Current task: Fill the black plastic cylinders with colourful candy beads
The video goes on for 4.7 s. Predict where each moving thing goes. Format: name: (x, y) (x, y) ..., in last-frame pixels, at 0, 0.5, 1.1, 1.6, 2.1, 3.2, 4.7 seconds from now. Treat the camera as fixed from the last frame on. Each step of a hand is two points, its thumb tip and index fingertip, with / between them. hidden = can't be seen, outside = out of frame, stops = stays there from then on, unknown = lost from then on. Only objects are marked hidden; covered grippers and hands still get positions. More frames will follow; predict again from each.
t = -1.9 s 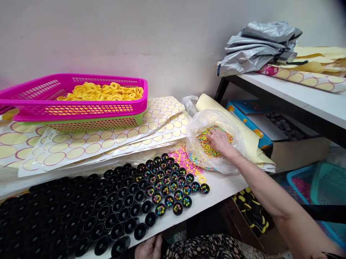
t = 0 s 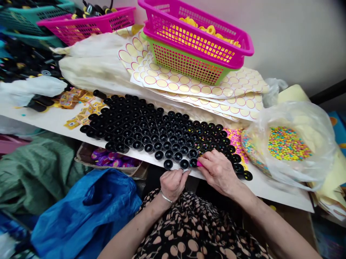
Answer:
small pink plastic scoop: (199, 164) (198, 162) (200, 162) (275, 140) (272, 135) hidden (240, 143)
left hand: (187, 172)/(183, 177) (187, 172)/(184, 174) (187, 172)/(185, 173) (186, 170)/(185, 169) (187, 169)/(185, 167) (186, 172)/(185, 170) (186, 171)/(187, 169)
right hand: (200, 165)/(198, 165) (200, 163)/(198, 164) (202, 164)/(198, 164) (271, 141)/(269, 140) (268, 138)/(269, 136) (199, 153)/(197, 155) (241, 147)/(238, 143)

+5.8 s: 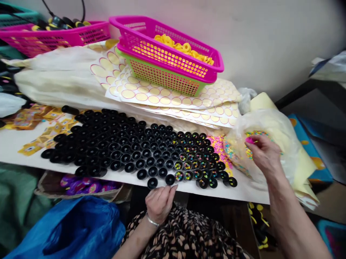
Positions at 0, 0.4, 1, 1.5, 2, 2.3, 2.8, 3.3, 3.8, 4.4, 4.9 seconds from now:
small pink plastic scoop: (250, 140) (247, 140) (222, 154) (183, 165) (183, 165) (184, 166) (251, 145) (250, 141) (222, 152) (224, 146) (225, 141)
right hand: (244, 143)/(244, 140) (240, 146)/(239, 145) (220, 160)/(220, 154) (185, 167)/(182, 168) (184, 166)/(181, 168) (183, 168)/(179, 168) (248, 146)/(247, 143) (245, 144)/(243, 142) (220, 156)/(220, 151) (180, 156)/(180, 160) (225, 146)/(225, 137)

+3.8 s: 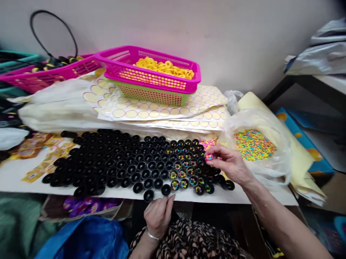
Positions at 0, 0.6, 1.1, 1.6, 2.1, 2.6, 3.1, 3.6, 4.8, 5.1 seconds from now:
small pink plastic scoop: (209, 157) (211, 151) (212, 146) (224, 145) (236, 144) (174, 157) (202, 147) (243, 145) (248, 162) (242, 164)
left hand: (170, 198)/(169, 198) (169, 201)/(168, 198) (169, 200)/(167, 198) (169, 196)/(168, 196) (170, 197)/(169, 197) (168, 200)/(168, 197) (168, 200)/(167, 197) (161, 190)/(163, 184) (168, 154)/(167, 158) (169, 153)/(168, 154)
right hand: (208, 161)/(208, 156) (173, 166)/(174, 169) (212, 151)/(211, 142) (236, 150)/(232, 149) (232, 148)/(233, 141) (176, 159)/(177, 161) (202, 150)/(200, 144) (240, 145)/(240, 143) (246, 165)/(246, 160) (240, 168)/(240, 163)

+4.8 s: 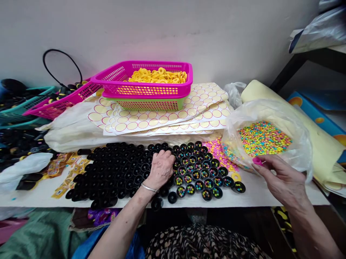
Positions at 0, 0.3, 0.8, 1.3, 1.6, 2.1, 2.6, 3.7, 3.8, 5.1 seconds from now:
small pink plastic scoop: (258, 161) (251, 164) (239, 167) (240, 167) (238, 169) (259, 147) (254, 137) (175, 200) (183, 194) (248, 139)
left hand: (172, 160)/(172, 164) (172, 159)/(172, 160) (169, 163)/(170, 166) (168, 162)/(170, 165) (170, 161)/(172, 162) (164, 178)/(164, 174) (164, 218)/(172, 213) (173, 210)/(152, 203) (172, 208)/(154, 202) (172, 207)/(155, 196)
right hand: (256, 165)/(256, 160) (249, 169)/(249, 163) (238, 172)/(237, 166) (239, 172)/(238, 166) (237, 173)/(236, 167) (261, 147)/(257, 149) (250, 141)/(252, 136) (178, 203)/(176, 203) (178, 203)/(175, 203) (247, 142)/(249, 136)

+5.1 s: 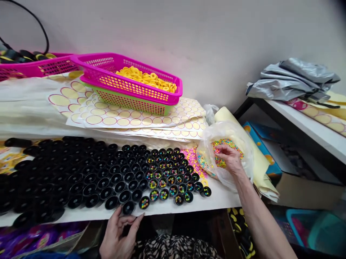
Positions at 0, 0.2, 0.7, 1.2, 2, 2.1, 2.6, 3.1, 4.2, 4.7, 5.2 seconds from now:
small pink plastic scoop: (218, 151) (207, 155) (158, 153) (148, 156) (155, 150) (180, 146) (198, 149) (215, 152) (165, 152) (196, 150) (220, 149)
left hand: (142, 217)/(123, 205) (140, 218)/(122, 207) (133, 225)/(116, 214) (128, 227)/(112, 220) (124, 240)/(120, 231) (123, 236)/(119, 230) unknown
right hand: (217, 154)/(218, 149) (205, 159)/(208, 152) (156, 155)/(156, 152) (148, 157)/(150, 160) (154, 153)/(153, 149) (179, 147)/(180, 141) (217, 153)/(216, 153) (216, 155)/(216, 149) (168, 152)/(164, 152) (215, 157)/(212, 157) (219, 151)/(221, 148)

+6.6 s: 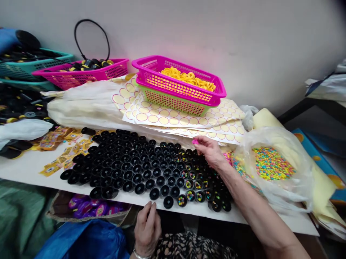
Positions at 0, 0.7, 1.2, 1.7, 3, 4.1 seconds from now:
small pink plastic scoop: (195, 142) (254, 156) (223, 155) hidden (257, 152) hidden
left hand: (153, 211)/(155, 204) (158, 206)/(159, 200) (155, 211)/(156, 203) (152, 214)/(155, 204) (156, 207)/(157, 200) (152, 213)/(155, 204)
right hand: (195, 145)/(194, 141) (253, 162)/(249, 160) (222, 159)/(221, 153) (176, 152)/(177, 154) (253, 156)/(253, 150) (176, 146)/(174, 148)

